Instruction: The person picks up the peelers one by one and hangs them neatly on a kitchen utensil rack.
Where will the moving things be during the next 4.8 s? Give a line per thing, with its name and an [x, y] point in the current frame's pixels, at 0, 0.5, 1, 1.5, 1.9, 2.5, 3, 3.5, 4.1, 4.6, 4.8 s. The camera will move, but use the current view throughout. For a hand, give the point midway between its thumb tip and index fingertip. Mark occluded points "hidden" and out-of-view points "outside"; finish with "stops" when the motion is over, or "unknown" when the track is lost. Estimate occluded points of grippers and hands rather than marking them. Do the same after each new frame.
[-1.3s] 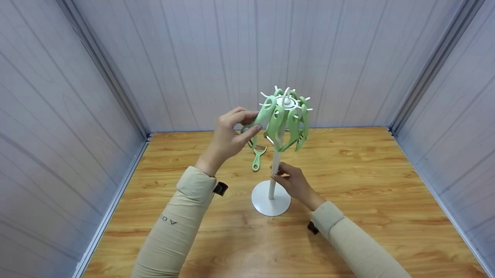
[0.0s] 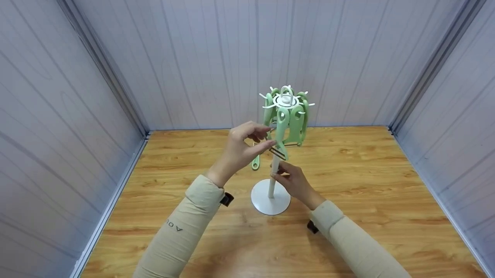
green peeler: [256, 161] [256, 161] [256, 161] [256, 161] [256, 161] [256, 161] [258, 155] [257, 158] [247, 163] [238, 162] [236, 163]
left hand: [270, 135] [259, 143] [255, 154] [252, 158] [251, 162] [253, 163] [254, 164] [249, 172] [235, 169] [233, 163] [230, 161]

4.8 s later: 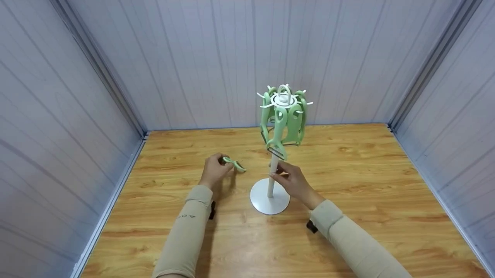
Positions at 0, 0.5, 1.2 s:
green peeler: [234, 164] [229, 156] [229, 147]
left hand: [228, 161] [227, 149] [232, 135]

